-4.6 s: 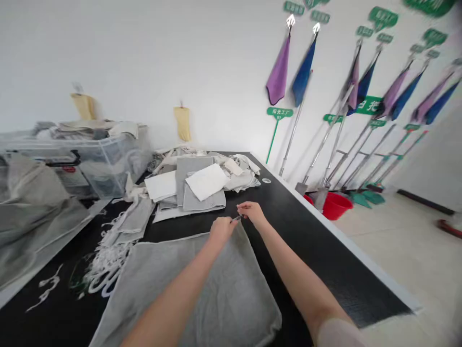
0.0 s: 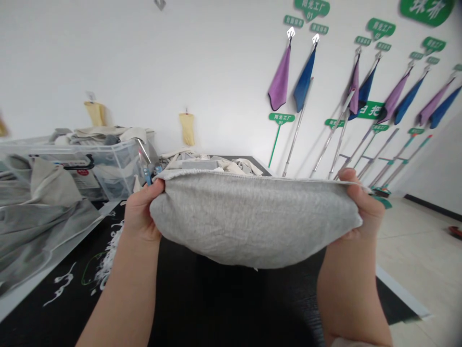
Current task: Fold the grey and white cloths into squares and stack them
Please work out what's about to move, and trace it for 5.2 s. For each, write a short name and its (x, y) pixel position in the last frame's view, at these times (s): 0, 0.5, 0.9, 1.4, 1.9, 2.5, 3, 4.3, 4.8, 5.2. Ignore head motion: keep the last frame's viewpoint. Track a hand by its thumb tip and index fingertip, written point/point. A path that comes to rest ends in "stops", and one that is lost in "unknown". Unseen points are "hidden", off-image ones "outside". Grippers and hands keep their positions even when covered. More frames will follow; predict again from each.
grey cloth with white hem: (253, 218) (235, 255) (228, 264) (222, 262) stops
blue thread snips: hidden hidden hidden hidden hidden (232, 226) hidden (274, 224) (280, 235) (280, 235)
white thread scrap: hidden (289, 329) (271, 308) (271, 308) (262, 297) (256, 222) (256, 217) stops
right hand: (348, 184)/(332, 176) (254, 178)/(258, 171) (251, 227)/(248, 220) (263, 328)/(270, 305) (266, 298)/(265, 307) (256, 223)/(256, 223) (244, 223)/(241, 222) (271, 225)/(276, 219) (279, 220)/(276, 210) (262, 244)/(254, 249)

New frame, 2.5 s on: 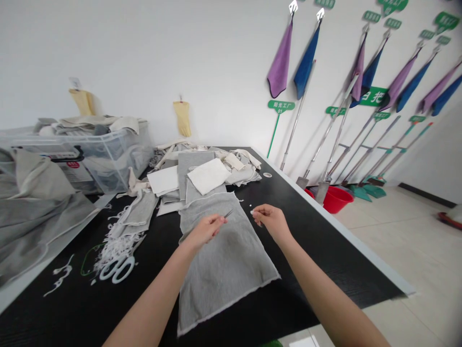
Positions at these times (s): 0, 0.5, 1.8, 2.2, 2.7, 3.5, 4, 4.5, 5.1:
grey cloth with white hem: (220, 253) (220, 253) (220, 253) (220, 253) (220, 253) (211, 241) (216, 233) (213, 193) (210, 191)
blue thread snips: (226, 216) hidden (271, 213) (277, 224) stops
right hand: (254, 212)/(253, 213) (241, 213)/(238, 212) (269, 215)/(274, 209) (276, 209)/(273, 200) (259, 233)/(252, 238) (257, 272)/(252, 274) (266, 233)/(261, 237) (257, 177)/(252, 170) (285, 155)/(284, 150)

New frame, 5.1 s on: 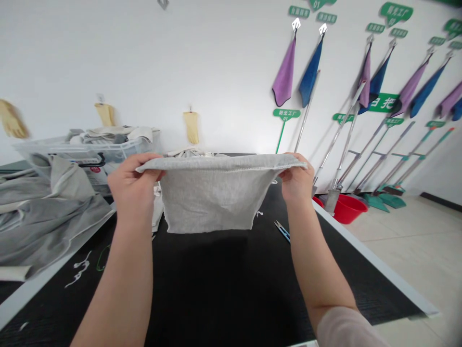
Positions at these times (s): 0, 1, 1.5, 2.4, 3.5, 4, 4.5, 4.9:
grey cloth with white hem: (215, 191) (194, 263) (194, 263) (212, 269) (213, 265) (220, 244) (219, 249) (218, 251)
left hand: (160, 162)/(160, 156) (183, 215)/(180, 212) (179, 222)/(176, 220) (185, 228)/(188, 221) (207, 233)/(210, 229) (206, 269)/(214, 250) (188, 276)/(188, 259) (177, 258)/(175, 253)
right hand: (285, 162)/(284, 158) (240, 226)/(241, 216) (225, 284)/(209, 261) (275, 290)/(259, 301) (254, 267)/(257, 275) (265, 234)/(262, 239) (265, 237)/(262, 242) (263, 239)/(261, 235)

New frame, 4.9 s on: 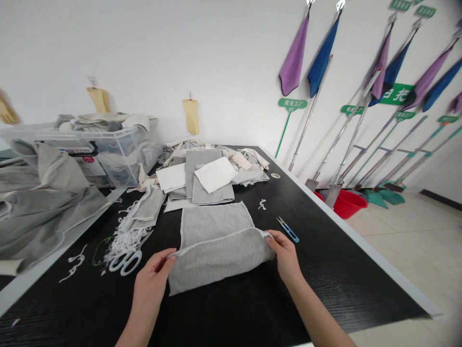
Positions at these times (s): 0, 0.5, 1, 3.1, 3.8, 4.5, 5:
grey cloth with white hem: (219, 249) (218, 247) (217, 248) (217, 234) stops
right hand: (267, 238)/(265, 234) (265, 237)/(263, 239) (267, 238)/(266, 242) (252, 218)/(252, 210) (170, 343)/(165, 296) (322, 267)/(323, 248) (282, 191)/(276, 192)

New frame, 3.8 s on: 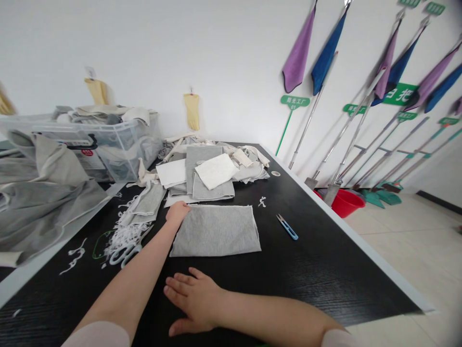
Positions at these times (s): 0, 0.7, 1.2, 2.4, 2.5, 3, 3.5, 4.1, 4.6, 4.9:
grey cloth with white hem: (217, 230) (217, 230) (217, 230) (222, 228) (220, 235) (231, 240) (233, 237) (230, 239) (228, 253) (226, 254)
left hand: (190, 209)/(187, 209) (190, 208)/(188, 211) (189, 209)/(187, 212) (208, 256)/(212, 259) (221, 264)/(222, 269) (199, 285)/(211, 267) (202, 265)/(206, 268) (200, 276)/(216, 252) (199, 278)/(206, 281) (196, 281)/(201, 286)
right hand: (171, 336)/(166, 290) (320, 263)/(321, 246) (282, 188)/(276, 189) (234, 264)/(224, 244) (228, 272)/(216, 255) (261, 248)/(254, 253) (249, 310)/(228, 276) (251, 264)/(244, 264) (268, 308)/(250, 284) (269, 285)/(257, 287)

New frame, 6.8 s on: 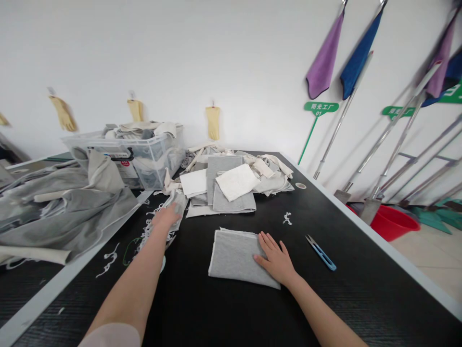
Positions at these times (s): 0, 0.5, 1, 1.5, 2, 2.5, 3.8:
crumpled grey fabric scrap: (175, 204) (156, 197) (211, 193) (265, 190) (283, 178) stops
pile of white trimmings: (147, 236) (147, 236) (147, 236) (147, 236) (147, 236) (157, 240) (156, 202)
left hand: (181, 214)/(173, 204) (155, 205)/(148, 197) unknown

